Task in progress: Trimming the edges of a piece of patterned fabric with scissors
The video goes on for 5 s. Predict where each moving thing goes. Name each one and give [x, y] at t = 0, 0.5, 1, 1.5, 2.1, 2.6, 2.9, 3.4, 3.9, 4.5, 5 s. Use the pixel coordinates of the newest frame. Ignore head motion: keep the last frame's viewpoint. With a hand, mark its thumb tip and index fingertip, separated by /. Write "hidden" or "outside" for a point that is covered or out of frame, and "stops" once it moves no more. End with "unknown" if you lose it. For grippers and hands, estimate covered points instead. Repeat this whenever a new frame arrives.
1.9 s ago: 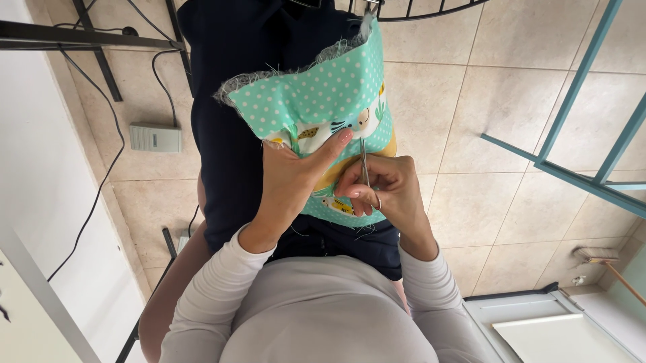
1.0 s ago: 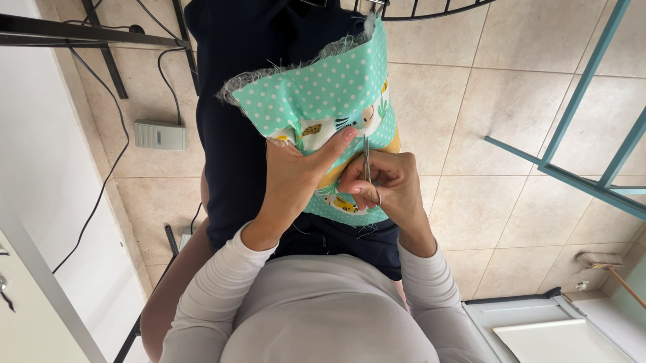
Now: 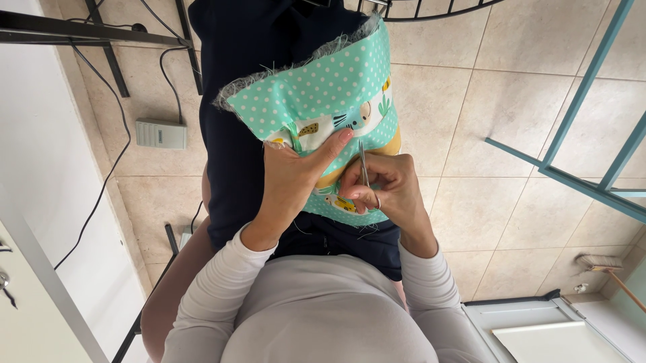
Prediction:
small silver scissors: [364, 169] [367, 167] [364, 167] [363, 166] [379, 162] [364, 164] [370, 164] [361, 165] [362, 165] [364, 166] [393, 154]
left hand: [359, 130]/[347, 137] [352, 135]/[344, 133] [352, 134]/[343, 132] [352, 134]/[344, 132] [355, 135]/[346, 136] [349, 130]/[341, 134] [350, 133]/[343, 135] [348, 136]/[341, 129] [348, 145]/[340, 136] [351, 136]/[343, 128] [346, 143]/[340, 137]
right hand: [343, 195]/[347, 192] [345, 189]/[347, 189] [342, 191]/[346, 191] [341, 192]/[345, 190] [359, 180]/[354, 178] [340, 187]/[346, 190] [346, 183]/[347, 184] [339, 190]/[344, 190] [339, 190]/[345, 190] [341, 191]/[345, 190] [369, 168]/[365, 172]

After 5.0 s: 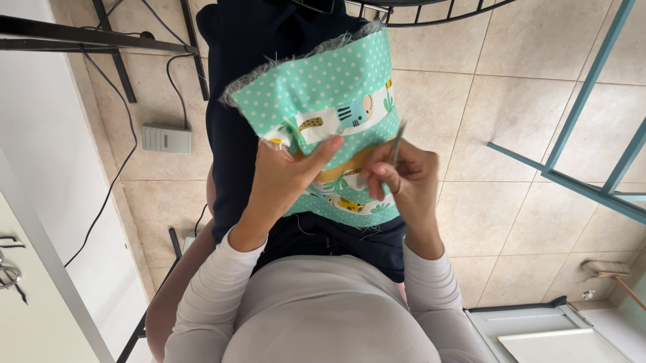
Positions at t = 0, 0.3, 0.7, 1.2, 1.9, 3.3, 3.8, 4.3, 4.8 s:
mint green patterned patchwork fabric: [336, 129] [334, 129] [329, 133] [331, 131] [331, 133] [349, 134] [344, 135] [330, 136] [332, 128]
small silver scissors: [393, 154] [366, 161] [366, 163] [347, 166] [347, 165] [398, 144] [376, 153] [354, 162] [334, 171]
left hand: [347, 143]/[341, 137] [343, 136]/[319, 142] [307, 138]/[298, 137] [330, 136]/[321, 125] [338, 138]/[316, 113] [365, 125]/[349, 142] [334, 134]/[324, 126] [310, 135]/[274, 160] [310, 130]/[261, 168]
right hand: [369, 168]/[365, 173] [339, 180]/[346, 186] [339, 175]/[345, 184] [321, 184]/[330, 189] [323, 184]/[330, 190] [375, 119]/[379, 126] unknown

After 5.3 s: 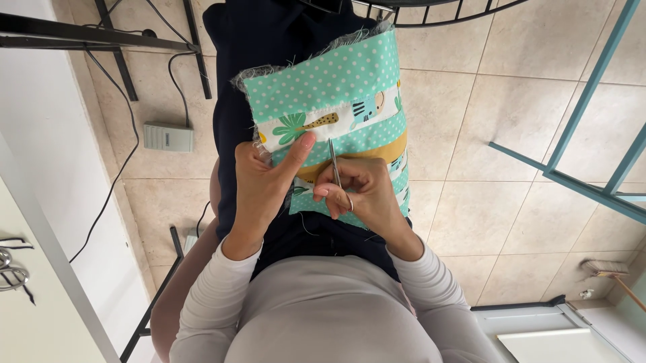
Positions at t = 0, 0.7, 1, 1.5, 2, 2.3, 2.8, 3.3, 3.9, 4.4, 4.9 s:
left hand: [310, 140]/[279, 168] [306, 142]/[304, 160] [305, 140]/[302, 163] [302, 141]/[302, 167] [310, 137]/[308, 167] [306, 142]/[303, 168] [307, 141]/[305, 171] [315, 141]/[285, 175] [305, 143]/[300, 180] [307, 144]/[293, 181] [310, 144]/[292, 182]
right hand: [312, 190]/[317, 196] [312, 190]/[318, 197] [311, 193]/[317, 197] [312, 191]/[318, 194] [311, 197]/[318, 197] [318, 189]/[321, 194] [310, 196]/[318, 198] [315, 194]/[320, 196] [312, 193]/[319, 195] [305, 201]/[315, 201] [311, 198]/[316, 197]

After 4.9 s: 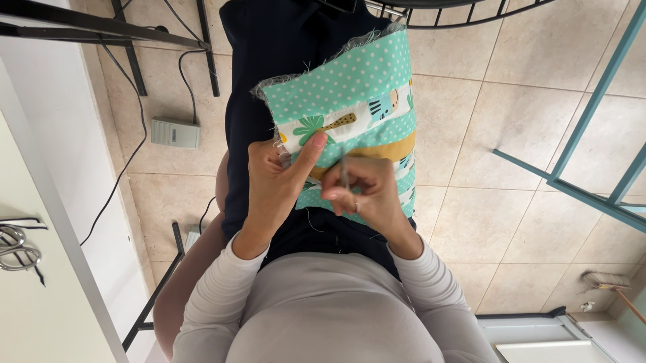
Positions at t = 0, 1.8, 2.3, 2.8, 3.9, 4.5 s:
mint green patterned patchwork fabric: [344, 131] [345, 132] [344, 138] [319, 151] [335, 157] [326, 155]
small silver scissors: [346, 175] [354, 167] hidden hidden [370, 178] [367, 171]
left hand: [322, 139]/[303, 177] [330, 142]/[298, 179] [300, 138]/[267, 171] [227, 179]/[212, 196] [358, 136]/[298, 113] [359, 125]/[321, 122]
right hand: [321, 192]/[325, 193] [347, 131]/[340, 135] [505, 34]/[487, 27] unknown

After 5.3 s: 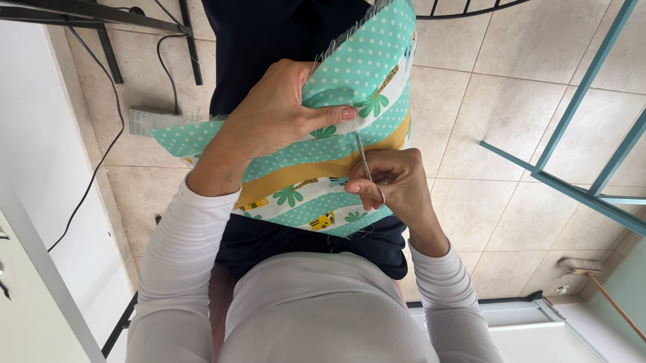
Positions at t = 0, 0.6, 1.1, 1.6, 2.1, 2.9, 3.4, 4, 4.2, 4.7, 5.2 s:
small silver scissors: [365, 164] [367, 160] [365, 162] [362, 163] [381, 159] [381, 155] [382, 155] [379, 158] [382, 157] [376, 158] [373, 159]
left hand: [360, 113]/[325, 111] [361, 113]/[326, 111] [360, 111]/[330, 108] [360, 111]/[327, 108] [373, 103]/[330, 101] [371, 111]/[349, 97] stops
right hand: [347, 183]/[357, 191] [345, 177]/[356, 188] [342, 180]/[355, 190] [339, 180]/[352, 191] [358, 172]/[359, 183] [359, 170]/[370, 185] [361, 169]/[368, 183] [358, 172]/[364, 185] [364, 167]/[364, 182] [355, 171]/[364, 185] [350, 175]/[361, 186]

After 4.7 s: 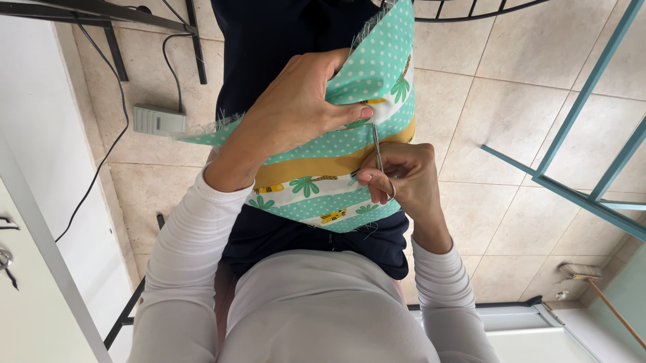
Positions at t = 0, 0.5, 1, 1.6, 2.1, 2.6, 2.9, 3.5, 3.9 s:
small silver scissors: [380, 157] [376, 159] [378, 154] [381, 158] [404, 139] [391, 148] [386, 140] [400, 134] [414, 128]
left hand: [377, 111]/[350, 100] [374, 111]/[352, 99] [374, 111]/[345, 98] [373, 112]/[350, 99] [374, 99]/[342, 101] [367, 130]/[340, 91] [360, 122]/[338, 93] [362, 124]/[344, 100] [371, 122]/[331, 96]
right hand: [359, 170]/[367, 184] [354, 174]/[364, 185] [357, 169]/[364, 183] [358, 170]/[364, 184] [364, 132]/[385, 114] [375, 116]/[382, 121] [386, 101]/[386, 112] [391, 111]/[386, 100] [387, 121]/[388, 124]

